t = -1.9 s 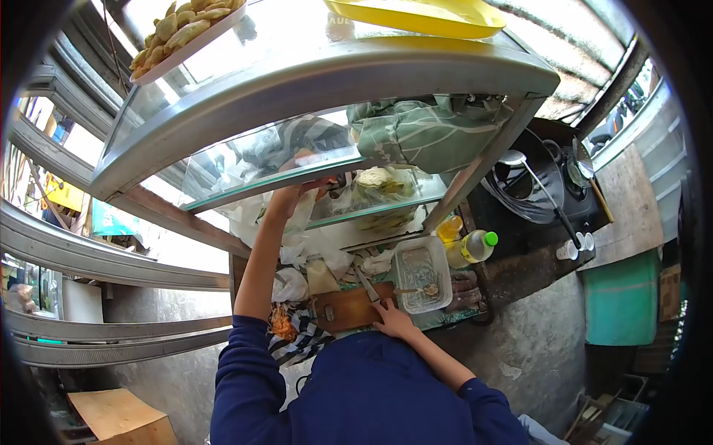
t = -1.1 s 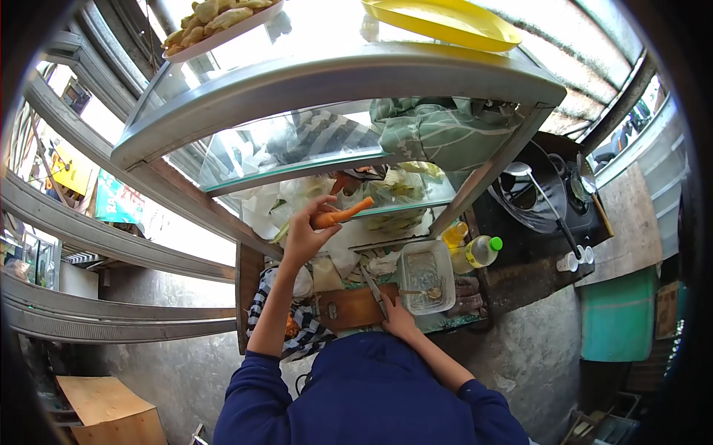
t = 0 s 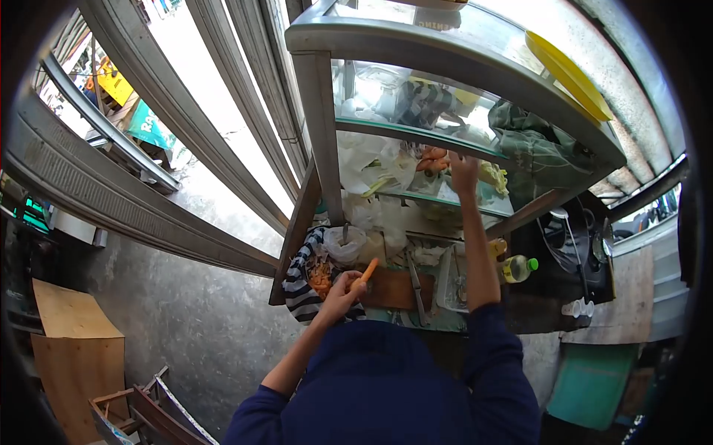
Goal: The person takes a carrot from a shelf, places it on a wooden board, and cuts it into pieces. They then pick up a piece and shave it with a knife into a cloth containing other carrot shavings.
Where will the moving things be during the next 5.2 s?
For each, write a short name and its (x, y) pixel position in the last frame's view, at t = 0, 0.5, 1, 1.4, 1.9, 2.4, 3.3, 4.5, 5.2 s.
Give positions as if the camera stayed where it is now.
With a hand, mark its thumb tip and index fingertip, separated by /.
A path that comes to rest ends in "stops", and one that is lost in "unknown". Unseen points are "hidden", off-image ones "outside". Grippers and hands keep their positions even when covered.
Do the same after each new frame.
carrot (thick main piece): (364, 275) (381, 292) (397, 288) (400, 288) (403, 286) (403, 286) (405, 287) (386, 289) (388, 289)
kitchen knife: (416, 286) (416, 283) (407, 321) (408, 320) (415, 322) (418, 322) (409, 304) (406, 316) (403, 312)
left hand: (363, 284)/(362, 277) (377, 305)/(378, 291) (390, 298)/(392, 286) (396, 295)/(394, 283) (400, 292)/(398, 285) (401, 292)/(398, 286) (401, 293)/(398, 287) (385, 295)/(383, 284) (390, 294)/(388, 283)
right hand: (452, 149)/(455, 146) (416, 309)/(426, 298) (414, 323)/(408, 334) (417, 324)/(414, 331) (421, 326)/(422, 333) (424, 325)/(426, 333) (418, 318)/(418, 324) (412, 326)/(409, 334) (411, 326)/(409, 335)

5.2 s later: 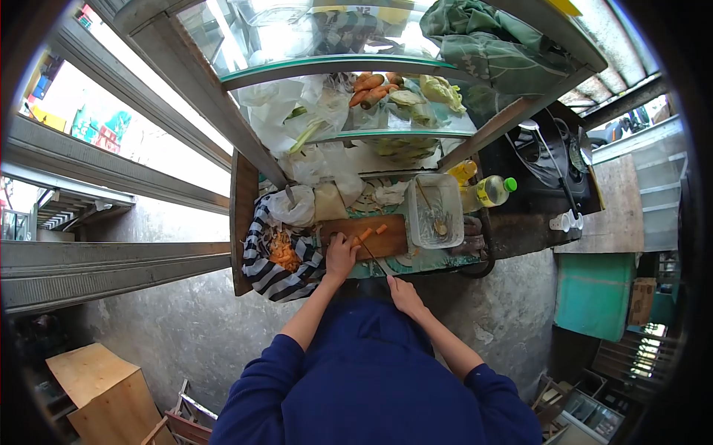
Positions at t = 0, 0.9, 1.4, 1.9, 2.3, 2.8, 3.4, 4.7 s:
kitchen knife: (379, 261) (380, 264) (368, 252) (384, 266) (397, 243) (417, 247) (414, 234) (385, 266)
small carrot tip piece: (381, 228) (381, 228) (388, 226) (401, 232) stops
short carrot middle piece: (367, 234) (367, 234) (388, 233) (409, 237) (403, 236) (395, 234) (386, 232) (384, 235)
left hand: (358, 247)/(353, 236) (359, 248)/(354, 237) (360, 249)/(355, 240) (351, 248)/(345, 235) (356, 249)/(354, 229) (402, 240)/(401, 224) (385, 239)/(381, 229) (360, 255)/(353, 243)
right hand: (390, 276)/(391, 286) (382, 269)/(384, 278) (375, 257)/(376, 264) (391, 265)/(392, 270) (400, 244)/(411, 225) (415, 256)/(420, 247) (411, 237)/(418, 236) (392, 261)/(391, 275)

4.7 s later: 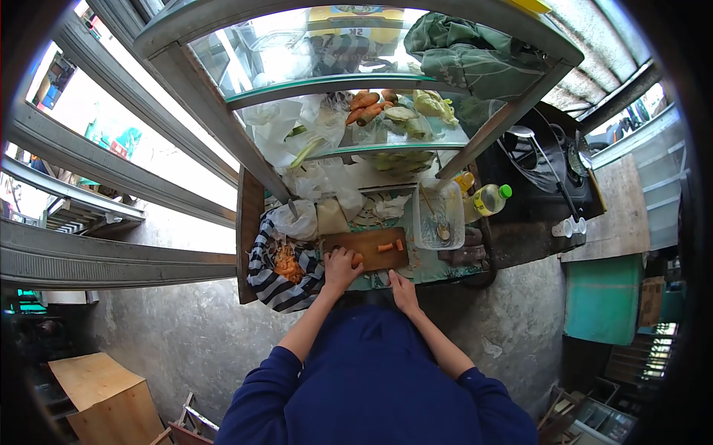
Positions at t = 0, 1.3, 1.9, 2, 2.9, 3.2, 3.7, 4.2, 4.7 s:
carrot (thick main piece): (356, 258) (354, 260) (355, 262) (356, 261) (353, 261) (354, 259) (331, 259) (275, 292) (297, 288)
kitchen knife: (385, 277) (372, 277) (364, 261) (358, 253) (362, 265) (361, 264) (379, 269) (347, 266) (318, 266)
left hand: (361, 266)/(354, 255) (357, 267)/(351, 256) (358, 267)/(352, 256) (357, 266)/(351, 255) (357, 265)/(351, 255) (359, 266)/(353, 255) (337, 266)/(330, 254) (280, 299)/(271, 287) (298, 293)/(291, 279)
right hand: (391, 271)/(392, 286) (378, 278)/(379, 289) (371, 266)/(374, 280) (369, 261)/(372, 275) (373, 273)/(373, 287) (374, 276)/(373, 288) (372, 269)/(381, 264) (340, 269)/(345, 261) (311, 269)/(319, 257)

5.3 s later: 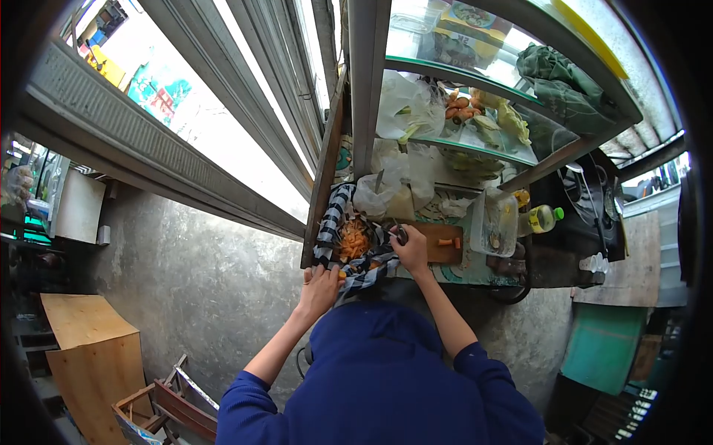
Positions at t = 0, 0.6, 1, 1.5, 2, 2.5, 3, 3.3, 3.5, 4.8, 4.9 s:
carrot (thick main piece): (341, 275) (366, 264) (363, 263) (358, 263) stops
kitchen knife: (398, 231) (372, 254) (348, 281) (344, 278) (335, 272) (335, 270) (334, 269) (337, 267) (335, 271) (331, 263) (329, 263)
left hand: (343, 284)/(337, 271) (358, 254)/(373, 258) (355, 256)/(368, 259) (351, 259)/(361, 261) (343, 250)/(362, 258) (344, 249)/(361, 254) (344, 249)/(360, 255) (347, 251)/(366, 258) (345, 249)/(364, 254) (341, 254)/(360, 258) (338, 255)/(357, 260)
right hand: (392, 236)/(396, 231) (387, 280)/(387, 269) (370, 291)/(374, 248) (366, 290)/(369, 247) (359, 286)/(362, 248) (360, 282)/(362, 245) (359, 283)/(361, 246) (363, 282)/(365, 248) (362, 284)/(365, 247) (358, 285)/(360, 251) (356, 283)/(359, 251)

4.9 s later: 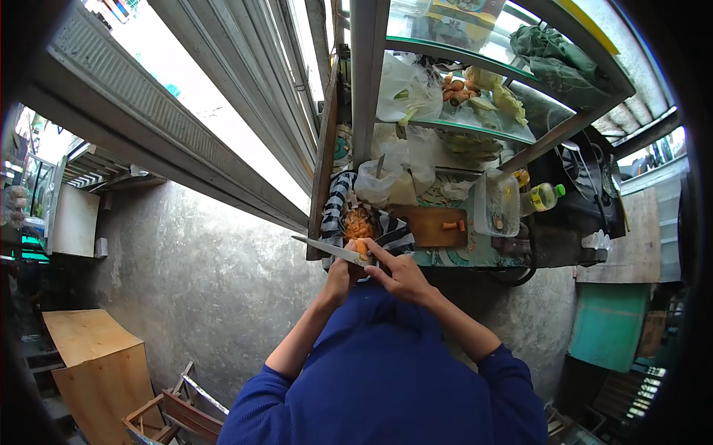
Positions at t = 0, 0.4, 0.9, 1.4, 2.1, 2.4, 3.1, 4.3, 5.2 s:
carrot (thick main piece): (361, 248) (356, 247) (359, 248) (353, 244) (340, 250) (338, 248) (347, 243) stops
kitchen knife: (338, 250) (337, 247) (340, 241) (337, 243) (345, 233) (338, 231) (342, 228) (332, 259) (330, 252)
left hand: (346, 242)/(366, 246) (342, 242)/(363, 245) (347, 241)/(368, 250) (342, 240)/(361, 245) (330, 235)/(351, 242) (325, 233)/(348, 246) (335, 234)/(353, 232) (339, 242)/(357, 243) (339, 242)/(357, 236)
right hand: (368, 269)/(367, 236) (364, 268)/(363, 236) (369, 265)/(365, 237) (363, 263)/(358, 236) (369, 249)/(361, 230) (367, 253)/(362, 225) (371, 257)/(366, 230) (362, 275)/(363, 234) (361, 268)/(359, 232)

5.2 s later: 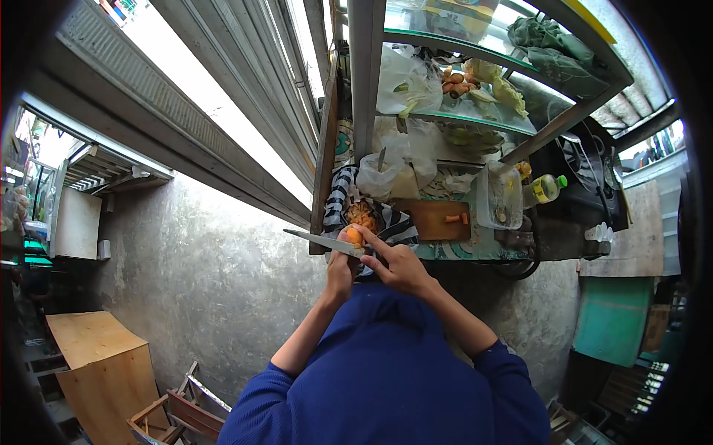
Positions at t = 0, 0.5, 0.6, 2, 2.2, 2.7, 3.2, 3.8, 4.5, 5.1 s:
kitchen knife: (333, 244) (335, 233) (335, 232) (330, 214) (336, 215) (328, 243) (335, 225) (323, 234) (328, 225) (333, 230)
left hand: (342, 235)/(359, 228) (342, 231)/(359, 222) (341, 231)/(357, 222) (330, 221)/(353, 217) (329, 221)/(353, 222) (338, 223)/(357, 226) (344, 228)/(365, 225) (331, 225)/(350, 227) (332, 229)/(352, 228) (345, 237)/(362, 237)
right hand: (365, 260)/(361, 224) (367, 251)/(362, 222) (366, 251)/(361, 222) (369, 240)/(359, 214) (367, 241)/(362, 211) (359, 253)/(358, 215) (365, 244)/(360, 212) (355, 249)/(350, 214) (357, 247)/(347, 220) (362, 252)/(355, 224)

